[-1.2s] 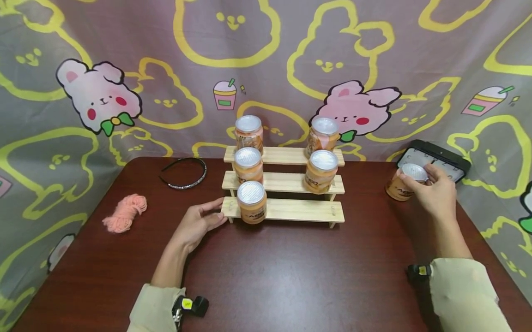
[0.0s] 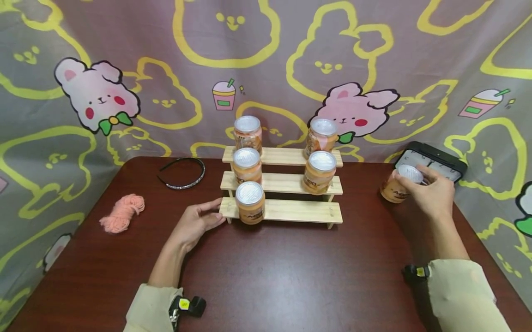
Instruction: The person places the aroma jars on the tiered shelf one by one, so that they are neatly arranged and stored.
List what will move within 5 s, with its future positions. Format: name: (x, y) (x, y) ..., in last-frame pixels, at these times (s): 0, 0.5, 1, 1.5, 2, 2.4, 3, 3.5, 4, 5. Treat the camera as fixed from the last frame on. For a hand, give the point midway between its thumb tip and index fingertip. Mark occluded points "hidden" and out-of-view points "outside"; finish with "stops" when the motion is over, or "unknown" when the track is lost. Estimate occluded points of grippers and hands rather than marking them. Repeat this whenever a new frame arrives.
orange aroma jar with silver lid: (400, 184) (396, 185) (390, 187) (384, 188) (376, 190) (370, 192) (357, 197) (344, 200) (331, 205) (318, 207)
right hand: (409, 170) (404, 173) (396, 175) (391, 175) (382, 176) (375, 179) (359, 185) (346, 190) (333, 196) (316, 198)

